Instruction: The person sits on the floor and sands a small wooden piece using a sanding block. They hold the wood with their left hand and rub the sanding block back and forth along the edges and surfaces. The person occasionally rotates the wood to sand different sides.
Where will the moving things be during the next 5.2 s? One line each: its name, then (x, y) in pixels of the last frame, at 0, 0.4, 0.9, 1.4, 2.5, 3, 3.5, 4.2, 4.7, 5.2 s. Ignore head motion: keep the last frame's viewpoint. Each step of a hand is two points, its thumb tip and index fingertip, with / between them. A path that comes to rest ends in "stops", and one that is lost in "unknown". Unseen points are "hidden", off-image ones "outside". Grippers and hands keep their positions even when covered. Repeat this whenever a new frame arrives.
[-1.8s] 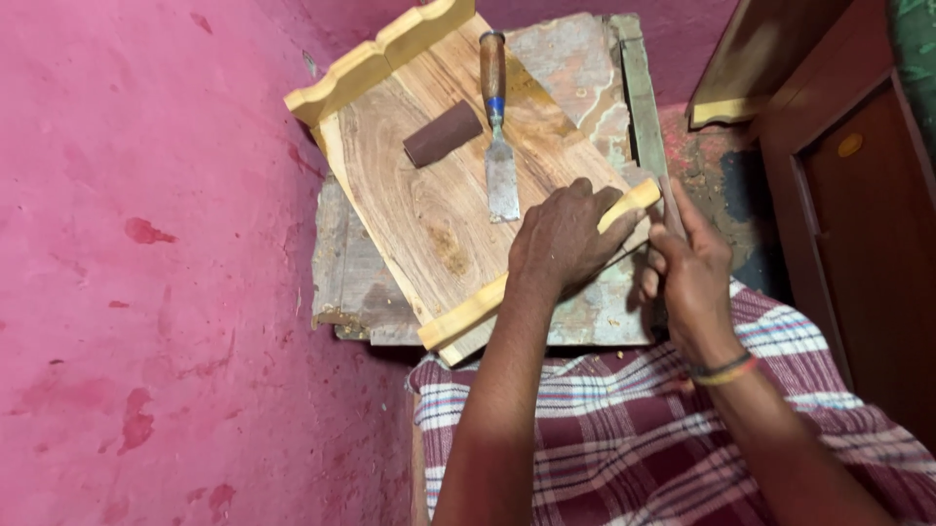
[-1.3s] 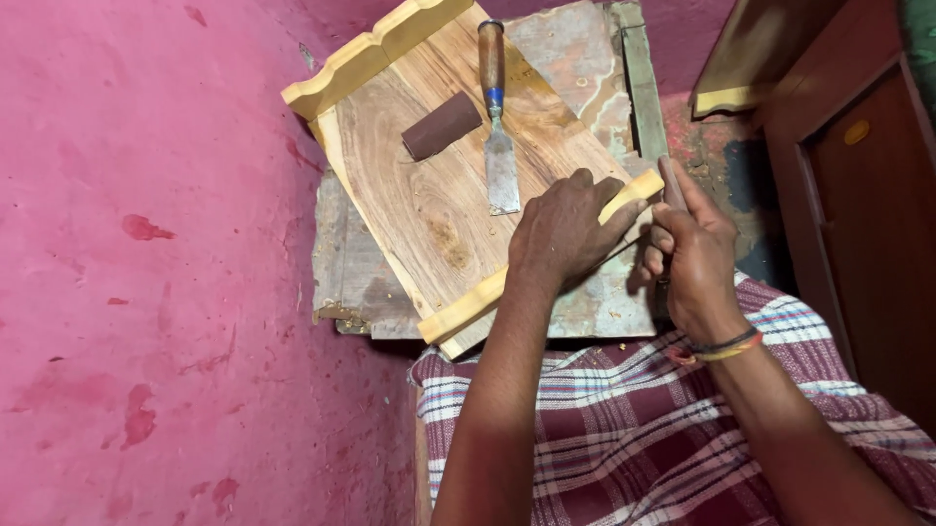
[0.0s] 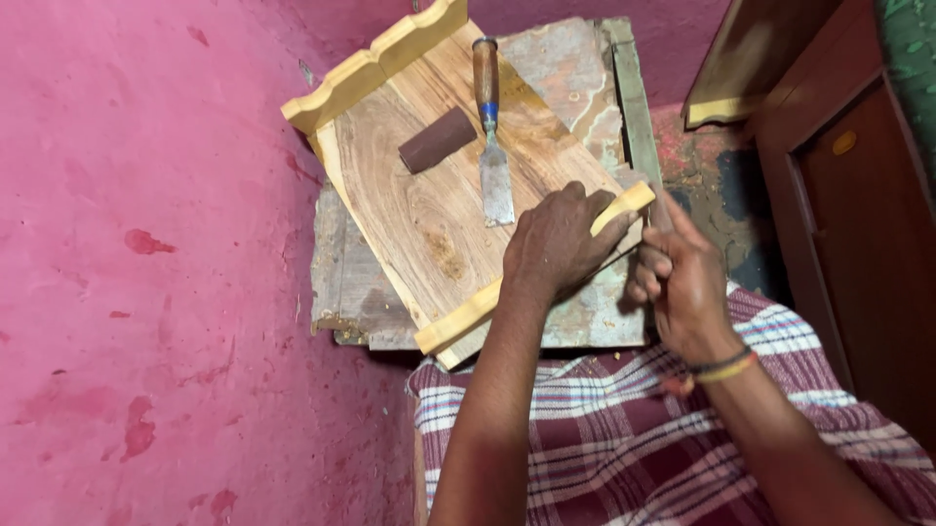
flat sanding block: (660, 213) (656, 222) (650, 222) (650, 221) (646, 226) (647, 228) (650, 235) (652, 215) (662, 211) (661, 198)
right hand: (656, 234)/(656, 190) (648, 241)/(648, 192) (643, 235)/(645, 192) (643, 233)/(642, 190) (654, 230)/(649, 200) (652, 219)/(634, 190) (662, 236)/(642, 196) (664, 210)/(651, 174) (659, 227)/(662, 186) (669, 208)/(645, 177)

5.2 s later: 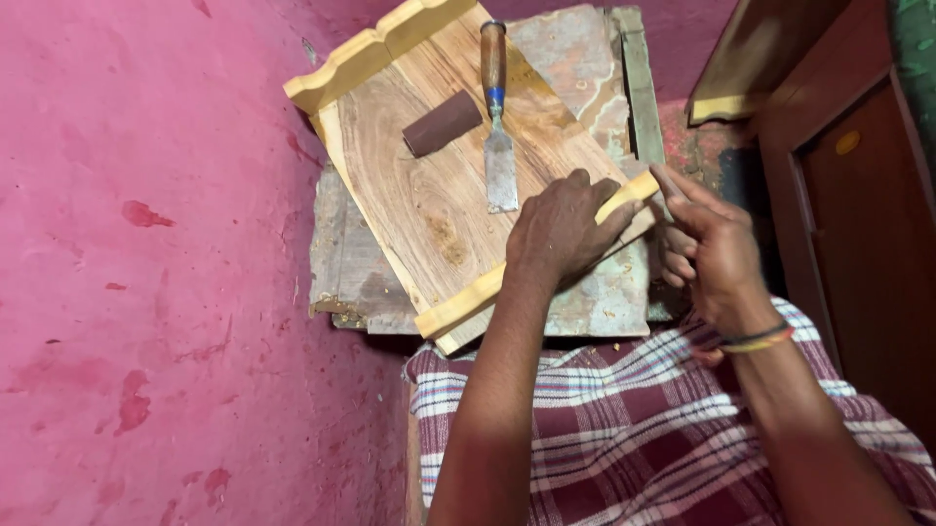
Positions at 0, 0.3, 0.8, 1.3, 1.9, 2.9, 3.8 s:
wooden board with scalloped rails: (459, 162) (456, 163) (462, 164) (470, 168) (456, 212) (446, 213) (432, 209)
flat sanding block: (668, 191) (666, 191) (667, 184) (688, 163) (754, 209) (694, 224) (562, 237)
left hand: (636, 204)/(612, 190) (636, 205)/(610, 191) (641, 206)/(612, 194) (642, 216)/(614, 200) (504, 337)/(431, 315) (487, 358)/(389, 356) (434, 355)/(399, 333)
right hand: (676, 202)/(653, 171) (680, 199)/(653, 172) (684, 191)/(653, 167) (714, 176)/(691, 144) (761, 211)/(733, 207) (689, 228)/(675, 226) (556, 244)/(546, 239)

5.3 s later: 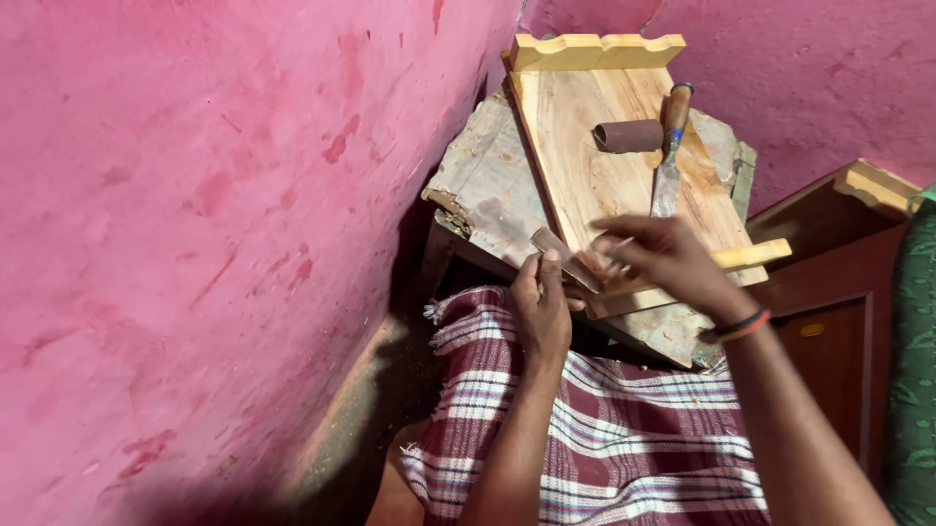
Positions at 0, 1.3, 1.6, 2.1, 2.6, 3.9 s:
flat sanding block: (563, 257) (532, 219) (530, 218) (526, 234) stops
chisel with wooden handle: (671, 152) (671, 156) (681, 155) (728, 126) (622, 147) (669, 178)
left hand: (552, 250)/(571, 264) (544, 220)/(525, 226) (542, 215)/(524, 222) (538, 216)/(536, 209) (605, 251)/(580, 223) (619, 279)/(618, 248)
right hand: (607, 250)/(594, 232) (655, 175)/(676, 184) (674, 162)/(679, 188) (734, 151)/(710, 141) (627, 146)/(606, 182) (682, 155)/(651, 208)

